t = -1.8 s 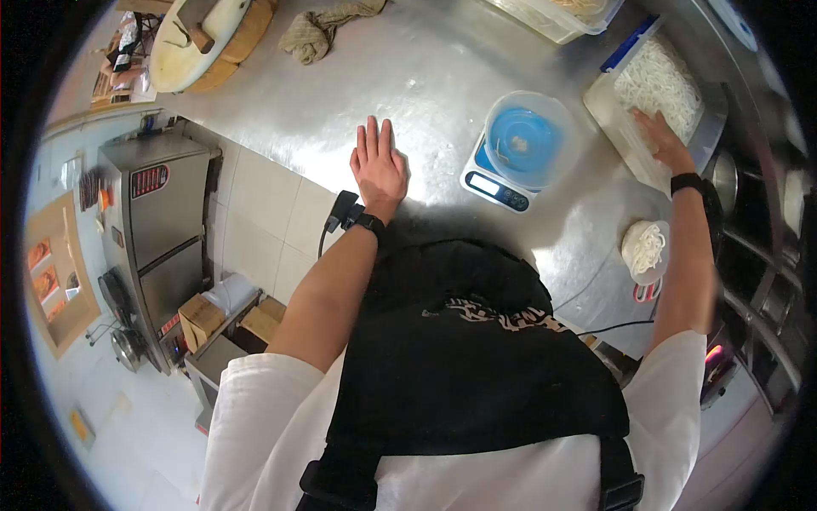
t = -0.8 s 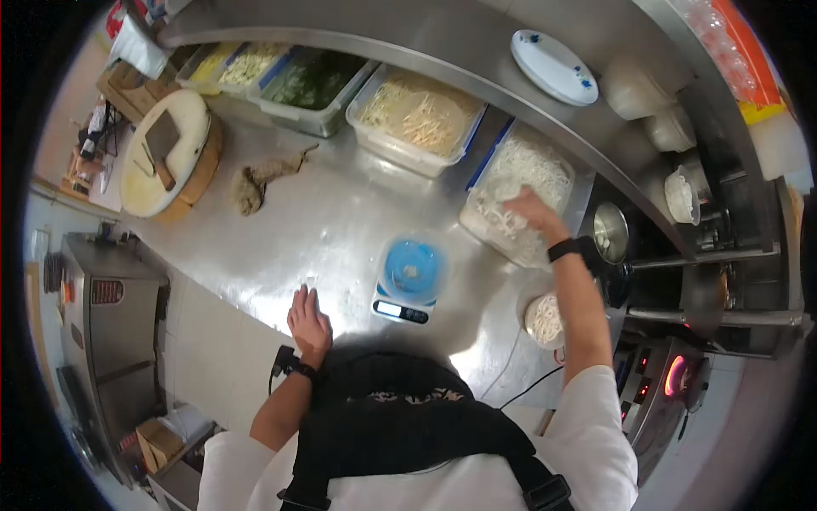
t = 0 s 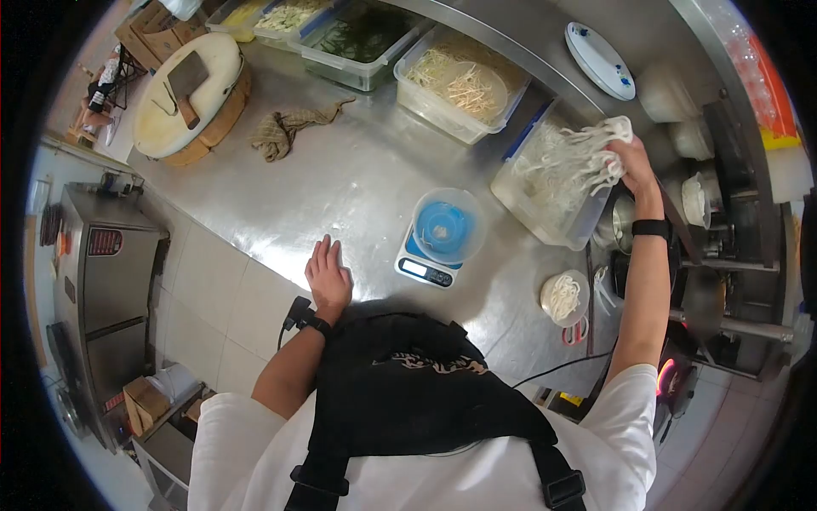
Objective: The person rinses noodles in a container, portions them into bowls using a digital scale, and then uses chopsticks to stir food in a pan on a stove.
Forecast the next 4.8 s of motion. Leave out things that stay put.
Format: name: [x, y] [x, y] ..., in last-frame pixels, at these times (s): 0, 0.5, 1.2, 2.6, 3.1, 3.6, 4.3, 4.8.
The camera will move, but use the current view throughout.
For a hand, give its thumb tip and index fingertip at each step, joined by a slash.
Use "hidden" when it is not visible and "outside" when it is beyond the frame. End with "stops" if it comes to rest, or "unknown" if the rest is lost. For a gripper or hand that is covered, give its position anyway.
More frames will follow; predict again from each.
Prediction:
handful of thick white noodles: [590, 151] [609, 153] [632, 150] [443, 223] stops
right hand: [608, 143]/[603, 133] [635, 136]/[629, 123] [682, 129]/[672, 110] [529, 183]/[516, 191] [710, 157]/[707, 167] [470, 229]/[468, 223] [628, 166]/[615, 172] [464, 218]/[465, 211]

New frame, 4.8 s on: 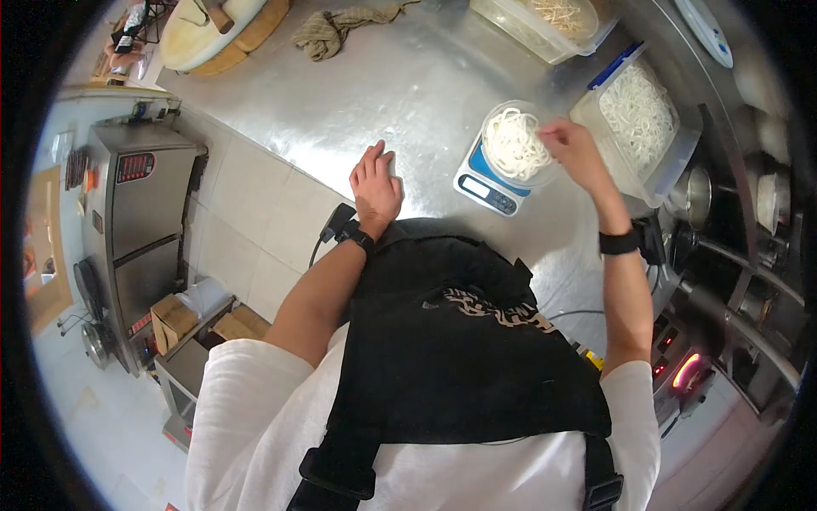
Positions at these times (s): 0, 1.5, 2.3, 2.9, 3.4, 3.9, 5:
right hand: [546, 139]/[547, 132] [586, 155]/[583, 154] [524, 161]/[529, 158] [743, 130]/[734, 116] [646, 143]/[639, 139] [639, 127]/[636, 127] [554, 161]/[558, 153]

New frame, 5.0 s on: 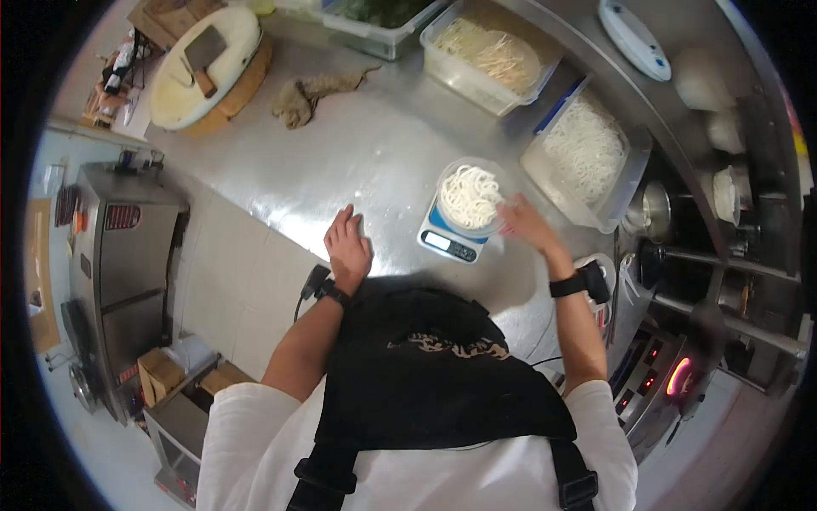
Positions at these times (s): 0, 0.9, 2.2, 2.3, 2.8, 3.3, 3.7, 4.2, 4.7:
large clear plastic noodle container: [585, 153] [585, 153] [585, 153] [585, 153] [579, 156] [574, 161] [538, 196] [467, 243] [419, 265]
blue and white digital scale: [456, 231] [438, 191] [440, 96] [491, 23] outside outside stops
translucent plastic bowl: [474, 195] [703, 137] [701, 130] [701, 130] [701, 130] [701, 130] [701, 130] [701, 130] hidden
handful of thick white noodles: [470, 195] [702, 133] [699, 126] [699, 126] [699, 126] [699, 126] [699, 126] [699, 126] hidden
left hand: [361, 238]/[359, 217] [461, 232]/[473, 209] [408, 72]/[397, 71] outside outside [509, 160]/[508, 149] [486, 267]/[489, 269] [399, 291]/[403, 288] [348, 354]/[339, 344]
right hand: [504, 208]/[509, 200] [721, 168]/[713, 164] [605, 315]/[612, 303] [594, 290]/[600, 278] [576, 206]/[589, 197] [546, 229]/[555, 222] [494, 274]/[497, 265] [541, 247]/[553, 228] [499, 243]/[501, 227]

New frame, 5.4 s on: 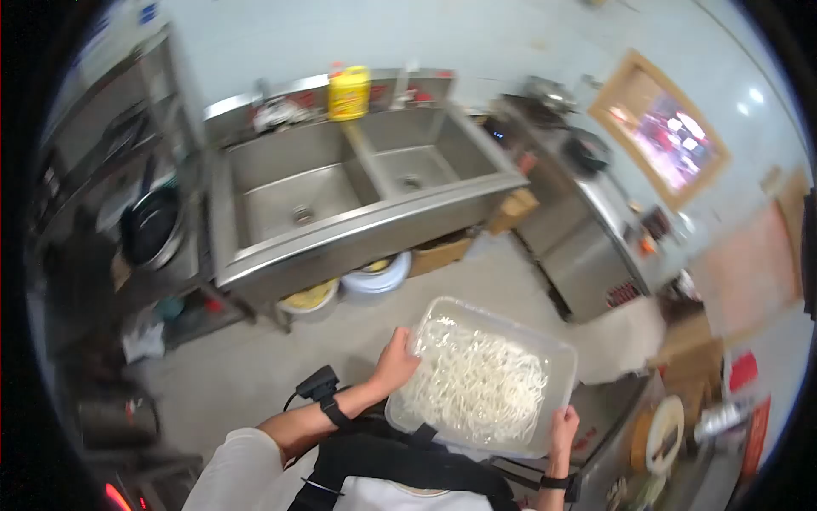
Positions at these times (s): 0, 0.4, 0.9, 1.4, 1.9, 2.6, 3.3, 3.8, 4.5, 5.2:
large clear plastic noodle container: [481, 379] [361, 259] [291, 230] [285, 228] [286, 220] [288, 212] [289, 207] [291, 208] [291, 204] [292, 201]
left hand: [414, 355]/[409, 338] [292, 285]/[283, 271] [244, 270]/[224, 253] [237, 266]/[218, 245] [237, 252]/[219, 231] [237, 236]/[219, 215] [237, 224]/[220, 201] stops
right hand: [556, 411]/[553, 411] [438, 244]/[439, 245] [356, 198]/[359, 198] [296, 208]/[294, 194] [291, 201]/[293, 199] [293, 197]/[295, 195] [295, 190]/[300, 191] [300, 186]/[304, 190] [301, 186]/[305, 182] [304, 185]/[303, 180]

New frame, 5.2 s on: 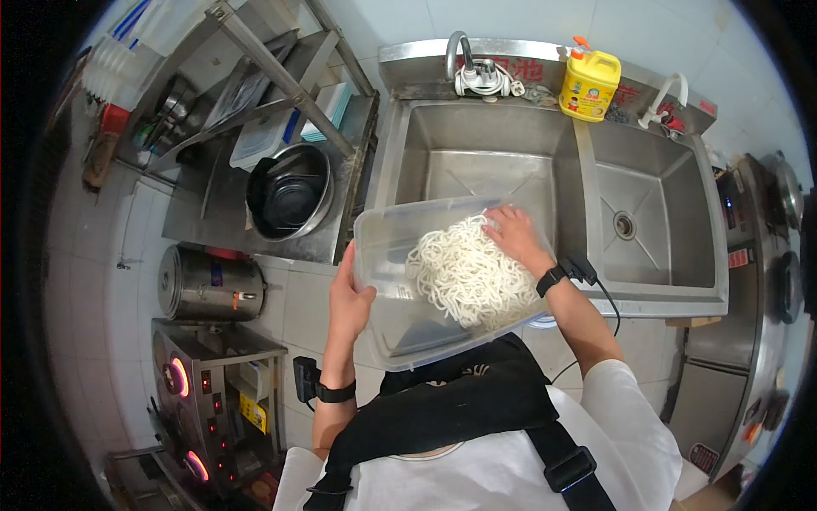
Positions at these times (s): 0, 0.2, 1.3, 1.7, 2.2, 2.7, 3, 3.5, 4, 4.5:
large clear plastic noodle container: [453, 280] [454, 277] [453, 274] [440, 269] [440, 257] [446, 250] [447, 248] [447, 250] [453, 242] [457, 241]
left hand: [369, 291]/[355, 245] [371, 287]/[357, 242] [374, 276]/[357, 231] [362, 268]/[344, 224] [363, 240]/[352, 200] [373, 225]/[364, 182] [371, 226]/[364, 181] [386, 205]/[380, 161] [419, 187]/[399, 150] [444, 178]/[421, 142]
right hand: [489, 228]/[491, 216] [487, 228]/[489, 213] [481, 229]/[476, 218] [468, 227]/[461, 218] [472, 223]/[466, 213] [478, 219]/[473, 209] [477, 221]/[471, 210] [468, 227]/[464, 214] [474, 218]/[467, 214] [480, 217]/[471, 213]

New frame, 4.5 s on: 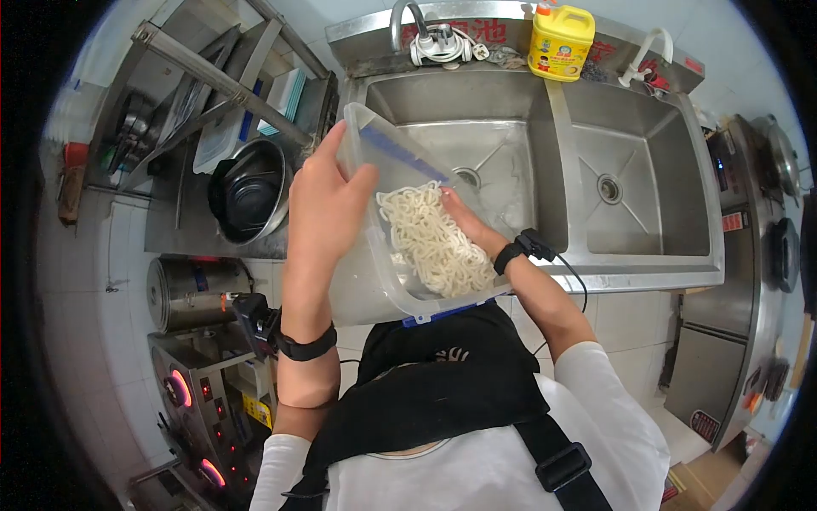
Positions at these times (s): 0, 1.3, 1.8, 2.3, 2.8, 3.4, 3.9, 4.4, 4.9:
large clear plastic noodle container: [411, 230] [416, 225] [419, 223] [423, 221] [426, 221] [428, 223] [396, 237] [384, 275] [360, 298]
left hand: [367, 174]/[343, 132] [415, 164]/[388, 119] [429, 162]/[399, 115] [436, 160]/[406, 113] [445, 157]/[414, 106] [453, 158]/[411, 112] [325, 215]/[297, 172] [319, 312]/[298, 282] [330, 317]/[306, 303]
right hand: [443, 196]/[434, 192] [454, 189]/[441, 187] [457, 191]/[445, 187] [456, 190]/[446, 186] [461, 187]/[446, 185] [462, 187]/[445, 185] [440, 192]/[427, 194] [381, 285]/[377, 255] [459, 198]/[450, 166]

